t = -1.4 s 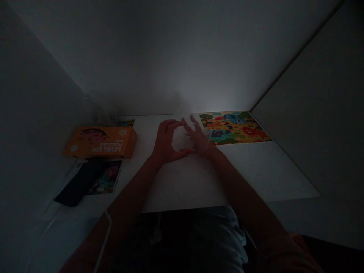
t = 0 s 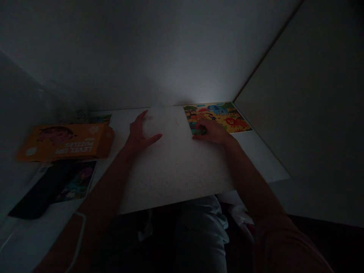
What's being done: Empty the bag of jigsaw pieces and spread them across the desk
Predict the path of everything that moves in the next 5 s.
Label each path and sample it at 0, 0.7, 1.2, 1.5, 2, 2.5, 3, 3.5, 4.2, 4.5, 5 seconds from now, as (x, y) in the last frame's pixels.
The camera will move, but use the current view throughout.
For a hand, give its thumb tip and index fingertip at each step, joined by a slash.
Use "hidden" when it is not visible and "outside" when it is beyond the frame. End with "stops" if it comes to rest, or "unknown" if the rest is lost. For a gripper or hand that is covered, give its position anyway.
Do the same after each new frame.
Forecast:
green jigsaw piece: hidden (201, 125) (203, 120) (209, 101) (161, 138) (161, 138) (161, 138) hidden hidden hidden hidden
teal and green jigsaw piece: hidden hidden hidden (207, 129) (208, 127) (207, 127) (221, 99) (157, 138) stops
right hand: (194, 137)/(196, 132) (202, 125)/(197, 125) (209, 119)/(210, 118) (215, 105)/(218, 105) (206, 132)/(211, 125) (207, 132)/(211, 125) (223, 102)/(221, 104) (204, 118)/(204, 119) (195, 120)/(193, 117) (195, 118)/(194, 118) (199, 115)/(198, 115)

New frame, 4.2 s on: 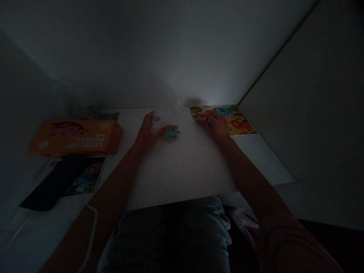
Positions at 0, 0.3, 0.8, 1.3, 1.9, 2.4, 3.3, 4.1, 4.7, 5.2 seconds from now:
clear plastic bag: (170, 119) (170, 118) (171, 119) (172, 120) (175, 125) (172, 124) (175, 117) (152, 122) (128, 148) (131, 147)
colourful animal jigsaw puzzle: (225, 119) (225, 119) (225, 119) (225, 119) (225, 119) (225, 119) (225, 119) (222, 126) (196, 159) (190, 172)
orange and blue jigsaw section: hidden hidden (207, 118) (198, 111) (182, 123) (180, 126) (177, 132) hidden hidden hidden
left hand: (167, 129)/(157, 114) (167, 129)/(158, 114) (167, 130)/(158, 114) (169, 132)/(159, 113) (171, 135)/(163, 115) (171, 135)/(160, 114) (176, 145)/(160, 111) (157, 145)/(145, 123) (138, 175)/(118, 152) (139, 173)/(120, 155)
right hand: (201, 120)/(199, 117) (201, 119)/(200, 119) (206, 116)/(204, 116) (203, 114)/(201, 112) (193, 127)/(186, 129) (190, 136)/(181, 138) (188, 112)/(185, 111) (212, 141)/(213, 133) (220, 156)/(233, 150) (211, 162)/(223, 151)

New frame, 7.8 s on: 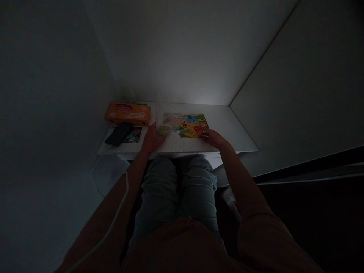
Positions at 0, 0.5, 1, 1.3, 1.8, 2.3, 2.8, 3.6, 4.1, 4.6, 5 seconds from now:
red and orange jigsaw section: (201, 131) (203, 117) (174, 107) hidden hidden hidden hidden hidden hidden hidden hidden
yellow-green jigsaw section: hidden hidden hidden (186, 133) (184, 133) (185, 128) (186, 124) (191, 108) (159, 122) stops
right hand: (200, 129)/(198, 128) (203, 116)/(200, 116) (191, 117)/(192, 118) (191, 128)/(190, 128) (179, 138)/(179, 130) unknown

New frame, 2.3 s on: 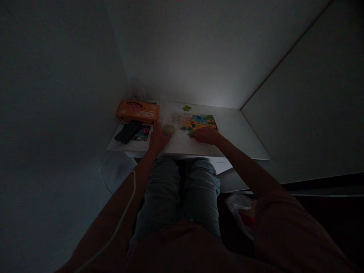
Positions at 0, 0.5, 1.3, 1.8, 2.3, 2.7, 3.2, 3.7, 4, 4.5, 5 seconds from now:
clear plastic bag: (170, 121) (171, 121) (171, 120) (171, 121) (171, 120) (172, 122) (177, 124) stops
yellow-green jigsaw section: (194, 130) (195, 126) (201, 110) (168, 121) (168, 121) (168, 121) hidden hidden hidden hidden hidden
orange and brown jigsaw section: hidden hidden hidden hidden hidden hidden (214, 133) (213, 132) (212, 130) (210, 107) (187, 102)
left hand: (169, 134)/(162, 122) (169, 135)/(161, 122) (169, 134)/(161, 123) (170, 134)/(162, 121) (171, 134)/(163, 120) (170, 135)/(162, 123) (173, 138)/(172, 124) (174, 137)/(171, 123) stops

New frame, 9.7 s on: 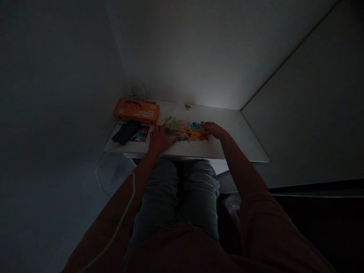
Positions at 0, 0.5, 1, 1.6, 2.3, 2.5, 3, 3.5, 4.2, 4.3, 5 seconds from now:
clear plastic bag: (175, 124) (175, 124) (176, 123) (176, 123) (175, 123) (175, 124) (176, 123) (177, 124) (169, 128) stops
colourful animal jigsaw puzzle: (192, 132) (192, 132) (192, 132) (192, 132) (192, 132) (192, 132) (192, 132) (192, 132) (194, 134) (197, 135) (201, 136)
orange jigsaw piece with green back: (188, 107) (188, 107) (188, 107) (188, 107) (188, 107) (188, 107) (188, 107) (195, 106) hidden hidden hidden
blue and red jigsaw section: (203, 132) (203, 129) (202, 129) (199, 117) hidden hidden hidden hidden hidden hidden hidden
left hand: (177, 139)/(167, 124) (178, 139)/(164, 125) (177, 139)/(166, 125) (177, 139)/(165, 125) (176, 137)/(166, 125) (174, 136)/(168, 125) (171, 137)/(167, 127) (171, 136)/(167, 126) (156, 130)/(158, 129) (158, 131)/(158, 127) (191, 150)/(196, 146)
right hand: (200, 125)/(201, 127) (202, 124)/(200, 125) (202, 128)/(201, 129) (201, 119)/(199, 119) (192, 104)/(190, 102) (192, 113)/(191, 111) (185, 110)/(189, 110) (199, 104)/(194, 111) (201, 141)/(199, 135) (204, 144)/(202, 136) (205, 145)/(203, 141)

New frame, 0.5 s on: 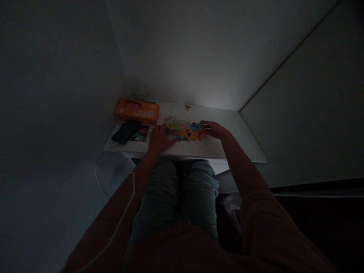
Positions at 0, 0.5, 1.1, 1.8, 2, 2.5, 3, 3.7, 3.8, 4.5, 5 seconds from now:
clear plastic bag: (175, 124) (175, 123) (176, 123) (175, 123) (175, 124) (176, 123) (176, 124) (169, 128) stops
colourful animal jigsaw puzzle: (191, 132) (191, 132) (191, 132) (191, 132) (191, 132) (191, 132) (191, 132) (194, 134) (197, 135) (200, 136) (201, 134)
orange jigsaw piece with green back: (188, 107) (188, 107) (188, 107) (188, 107) (188, 107) (188, 107) (195, 106) hidden hidden hidden hidden
blue and red jigsaw section: (202, 130) (202, 130) (199, 118) hidden hidden hidden hidden hidden hidden hidden hidden
left hand: (177, 139)/(164, 125) (176, 139)/(165, 125) (176, 139)/(164, 125) (176, 137)/(166, 125) (174, 135)/(168, 125) (171, 137)/(167, 127) (171, 136)/(167, 126) (156, 130)/(158, 129) (157, 131)/(158, 127) (191, 150)/(195, 146) (194, 142)/(197, 140)
right hand: (202, 124)/(200, 125) (201, 128)/(200, 129) (201, 119)/(199, 119) (192, 104)/(190, 102) (191, 113)/(191, 111) (185, 110)/(189, 110) (199, 105)/(193, 112) (201, 142)/(198, 135) (204, 144)/(202, 136) (204, 145)/(203, 141) (209, 142)/(206, 141)

